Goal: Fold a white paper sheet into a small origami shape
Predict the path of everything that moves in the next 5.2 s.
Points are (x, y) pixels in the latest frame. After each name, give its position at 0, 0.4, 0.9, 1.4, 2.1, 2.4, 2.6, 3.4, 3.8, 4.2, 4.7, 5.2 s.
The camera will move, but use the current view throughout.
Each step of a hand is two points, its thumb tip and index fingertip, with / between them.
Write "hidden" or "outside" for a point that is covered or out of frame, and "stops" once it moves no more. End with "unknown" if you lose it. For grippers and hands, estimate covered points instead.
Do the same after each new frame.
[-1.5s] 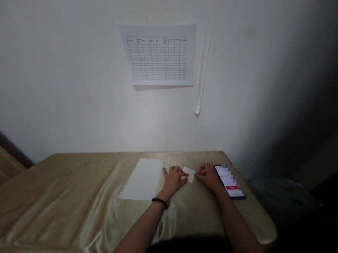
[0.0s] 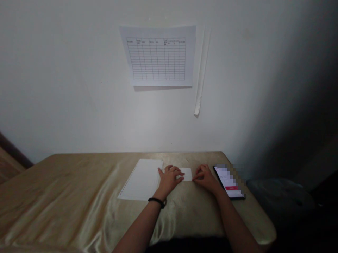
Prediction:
right hand: (195, 180)/(194, 180) (194, 175)/(192, 174) (193, 171)/(192, 170) (194, 177)/(193, 177) (193, 171)/(191, 167) (194, 172)/(191, 168) (194, 174)/(192, 171) (193, 178)/(189, 173) (190, 179)/(190, 177) (193, 174)/(192, 174) (185, 167)/(184, 167) (187, 169)/(185, 169)

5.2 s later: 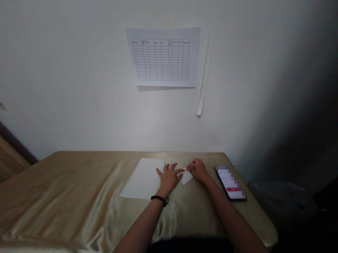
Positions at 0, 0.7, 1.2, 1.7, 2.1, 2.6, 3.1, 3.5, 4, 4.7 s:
right hand: (188, 169)/(187, 169) (195, 175)/(193, 175) (193, 173)/(192, 173) (187, 168)/(185, 167) (190, 171)/(188, 170) (196, 176)/(193, 176) (192, 177)/(189, 175) (193, 175)/(189, 169) (194, 170)/(192, 170) (193, 174)/(192, 174)

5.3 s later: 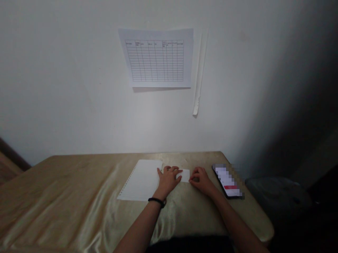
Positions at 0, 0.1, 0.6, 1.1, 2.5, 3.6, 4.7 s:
left hand: (181, 177)/(183, 171) (181, 177)/(183, 171) (181, 177)/(183, 171) (181, 177)/(182, 171) (181, 177)/(183, 171) (182, 177)/(183, 172) (182, 182)/(185, 178)
right hand: (192, 181)/(191, 181) (192, 181)/(191, 181) (193, 170)/(191, 170) (191, 170)/(190, 170) (192, 181)/(191, 181) (190, 182)/(187, 178) (195, 179)/(189, 175)

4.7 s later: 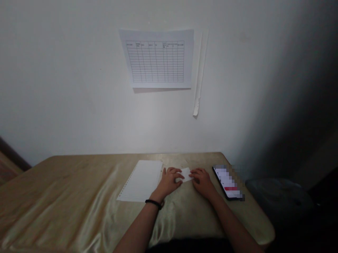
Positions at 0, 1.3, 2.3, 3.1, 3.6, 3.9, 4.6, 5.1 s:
left hand: (182, 183)/(185, 179) (184, 180)/(183, 180) (181, 176)/(183, 174) stops
right hand: (195, 180)/(189, 176) (191, 179)/(189, 179) (191, 178)/(186, 175) (189, 177)/(186, 175) stops

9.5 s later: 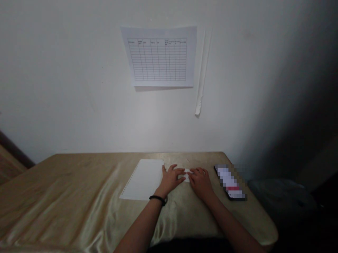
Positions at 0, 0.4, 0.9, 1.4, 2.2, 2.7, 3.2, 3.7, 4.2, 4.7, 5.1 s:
right hand: (191, 177)/(187, 174) (191, 176)/(187, 174) (192, 177)/(187, 173) (193, 175)/(190, 172) (195, 172)/(194, 173) (196, 170)/(196, 170) (197, 169)/(196, 168) (195, 173)/(194, 173) (196, 172)/(195, 171) (195, 172)/(195, 171) (192, 180)/(192, 181)

